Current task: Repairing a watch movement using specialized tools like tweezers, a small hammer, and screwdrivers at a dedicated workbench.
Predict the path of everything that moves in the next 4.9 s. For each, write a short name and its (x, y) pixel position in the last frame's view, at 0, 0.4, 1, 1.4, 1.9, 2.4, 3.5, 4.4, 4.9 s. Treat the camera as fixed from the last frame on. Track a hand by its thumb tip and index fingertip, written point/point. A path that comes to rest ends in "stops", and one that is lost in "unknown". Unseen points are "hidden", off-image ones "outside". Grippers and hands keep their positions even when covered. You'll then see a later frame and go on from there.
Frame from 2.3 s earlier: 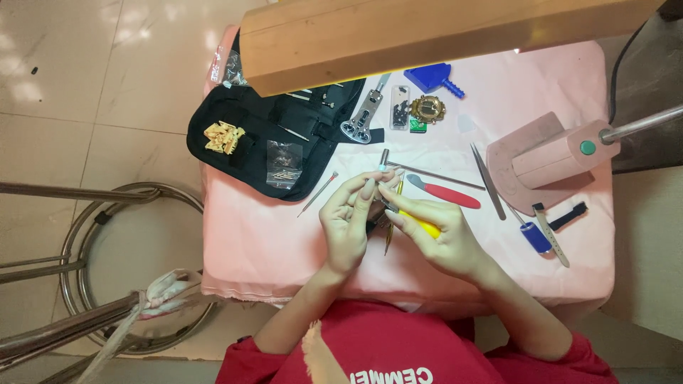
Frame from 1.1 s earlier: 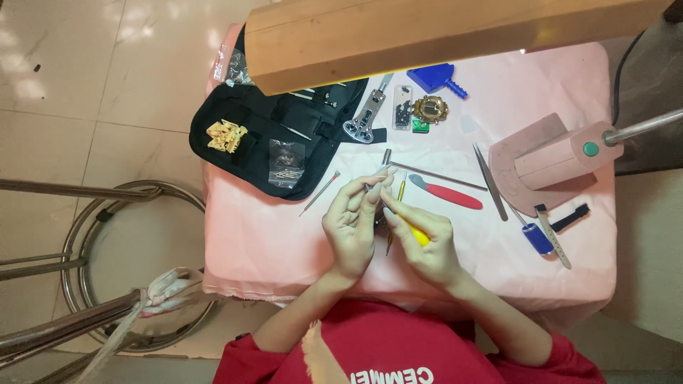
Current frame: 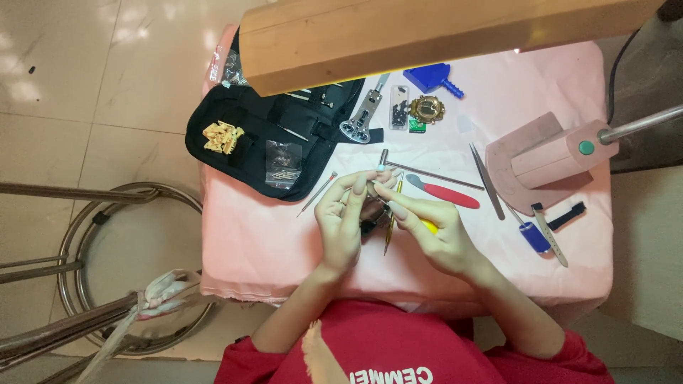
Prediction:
small silver watch case: (371, 189) (373, 191) (372, 192) (371, 192) (372, 194) (370, 199) (372, 203) (375, 207) (370, 204)
yellow case opener: (422, 222) (421, 222) (414, 229) (410, 231) (413, 229) (414, 231) (406, 234) stops
left hand: (360, 180)/(375, 171) (365, 180)/(377, 171) (367, 186)/(375, 173) (363, 185)/(374, 172) (366, 189)/(376, 173) (360, 188)/(376, 177) (360, 198)/(364, 196) (366, 205)/(368, 201) (362, 198)/(366, 182)
right hand: (391, 208)/(372, 183) (394, 208)/(376, 186) (389, 212)/(374, 199) (388, 210)/(375, 196) (394, 207)/(379, 188) (396, 213)/(378, 193) (382, 226)/(375, 192) (385, 231)/(378, 199) (384, 231)/(378, 197)

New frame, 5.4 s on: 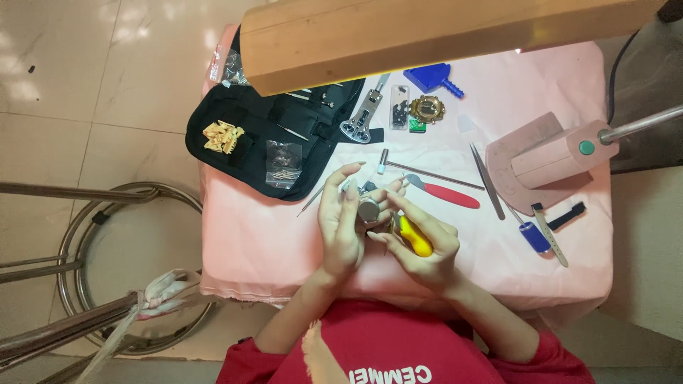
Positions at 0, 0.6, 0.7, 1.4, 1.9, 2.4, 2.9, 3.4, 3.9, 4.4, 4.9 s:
small silver watch case: (368, 211) (400, 219) (401, 221) (404, 229) (406, 230) (397, 233) (396, 235) (396, 237) (378, 227) (381, 232) (384, 235)
yellow case opener: (414, 236) (434, 235) (435, 237) (437, 243) (438, 243) (436, 243) (436, 244) (434, 245) (456, 226) (483, 221) (483, 221)
thin gold spring bar tool: (402, 187) (402, 187) (402, 187) (402, 187) (402, 187) (402, 187) (402, 187) (402, 187) (402, 187) (402, 187) (404, 216)
case holder with clamped watch: (365, 202) (365, 202) (365, 202) (365, 202) (365, 202) (365, 202) (365, 202) (365, 202) (365, 202) (375, 206) (337, 184)
left hand: (352, 184)/(356, 164) (390, 206)/(403, 197) (398, 206)/(409, 197) (401, 214)/(409, 207) (404, 215)/(411, 213) (395, 211)/(430, 208) (395, 215)/(427, 213) (394, 215)/(413, 234) (372, 208)/(378, 237) (396, 232)/(385, 233) (370, 226)/(359, 226)
right hand: (379, 235)/(393, 197) (395, 227)/(408, 204) (397, 231)/(409, 208) (397, 239)/(408, 211) (402, 242)/(409, 212) (395, 241)/(406, 217) (394, 241)/(405, 219) (394, 237)/(404, 214) (419, 223)/(436, 192) (410, 226)/(403, 210) (407, 238)/(396, 227)

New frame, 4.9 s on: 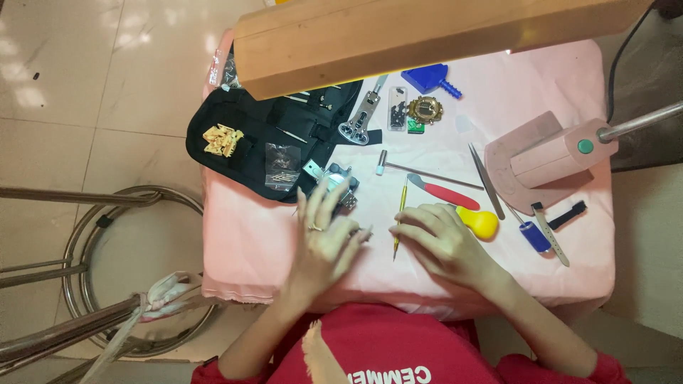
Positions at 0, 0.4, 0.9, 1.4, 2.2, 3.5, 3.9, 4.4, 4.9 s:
small silver watch case: (382, 237) (384, 240) (383, 240) (387, 228) hidden (391, 214) stops
thin silver screwdriver: (310, 200) (306, 202) (302, 204) (280, 253) (463, 242) (421, 226) stops
thin gold spring bar tool: (400, 218) (415, 216) (406, 216) stops
left hand: (367, 228)/(357, 228) (330, 227)/(321, 217) (300, 214)/(290, 215) (256, 267)/(256, 278) (370, 231)/(384, 221) (401, 237)/(398, 205) stops
right hand: (406, 240)/(394, 229) (420, 231)/(412, 220) (392, 243)/(378, 229) (427, 228)/(424, 213) (479, 254)/(470, 247) (433, 229)/(423, 234) stops

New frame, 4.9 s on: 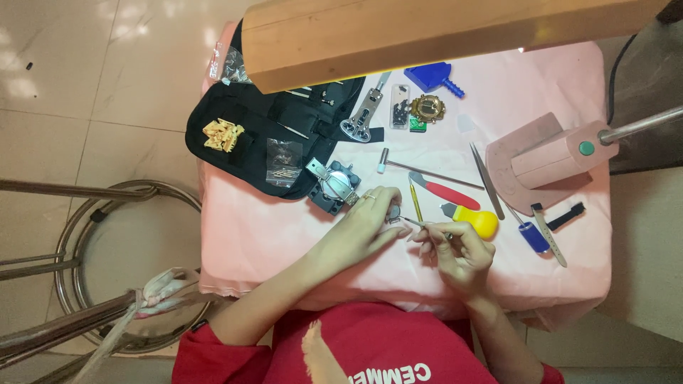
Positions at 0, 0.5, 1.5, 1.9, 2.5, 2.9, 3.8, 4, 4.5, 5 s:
yellow case opener: (474, 221) (474, 221) (474, 221) (473, 219) (458, 230) (451, 243) (475, 240) stops
red-handled case knife: (446, 193) (446, 193) (446, 193) (446, 193) (435, 199) (430, 198) (434, 207) stops
small watchmaker's hammer: (427, 173) (427, 173) (427, 173) (427, 173) (423, 181) (418, 188) (514, 263) (480, 253) (497, 263) (511, 277)
left hand: (405, 232)/(401, 205) (402, 229)/(409, 206) (397, 218)/(415, 216) (397, 214)/(407, 220) (395, 215)/(415, 216) (397, 215)/(415, 216) (393, 212)/(408, 217) stops
right hand: (435, 231)/(427, 230) (433, 232)/(425, 232) (469, 215)/(462, 205) (475, 221)/(481, 211) (449, 195)/(451, 181) (438, 203)/(441, 190) (534, 274)/(536, 264) (509, 266)/(510, 261) (509, 271)/(515, 264) (520, 282)/(527, 272)

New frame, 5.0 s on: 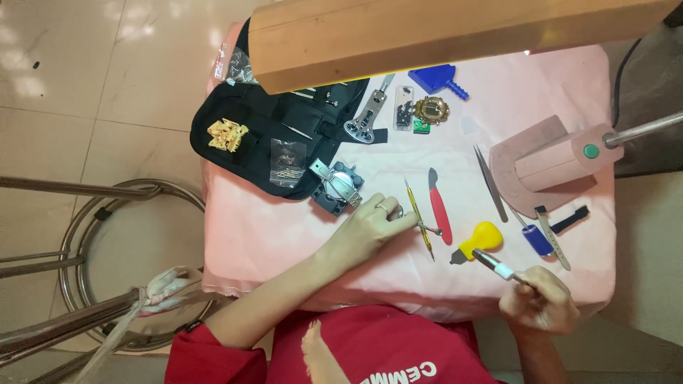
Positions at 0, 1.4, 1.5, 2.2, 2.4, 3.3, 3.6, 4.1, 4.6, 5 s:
small silver watch case: (396, 213) (393, 212) (395, 212) (394, 212) (393, 211) hidden hidden hidden (393, 229) (405, 244)
small watchmaker's hammer: (514, 277) (484, 258) (500, 270) (489, 251) (471, 243) (476, 206) (478, 201) stops
thin silver screwdriver: (424, 226) (421, 225) (422, 225) (421, 224) (422, 224) (399, 196) (422, 198) (461, 203) hidden hidden
left hand: (393, 212)/(409, 219) (390, 212)/(406, 217) (390, 210)/(405, 217) (393, 212)/(405, 219) (390, 212)/(405, 218) (401, 212)/(405, 211) (410, 226)/(408, 224) (407, 219)/(401, 205) (419, 240)/(402, 215) (416, 257)/(399, 233)
right hand: (523, 282)/(530, 272) (505, 271)/(504, 266) (508, 279)/(515, 271) (503, 268)/(510, 261) (492, 260)/(493, 253) (484, 217)/(491, 218) (470, 219)/(476, 200) (480, 203)/(477, 206) (444, 226)/(419, 224) (421, 235)/(399, 238)

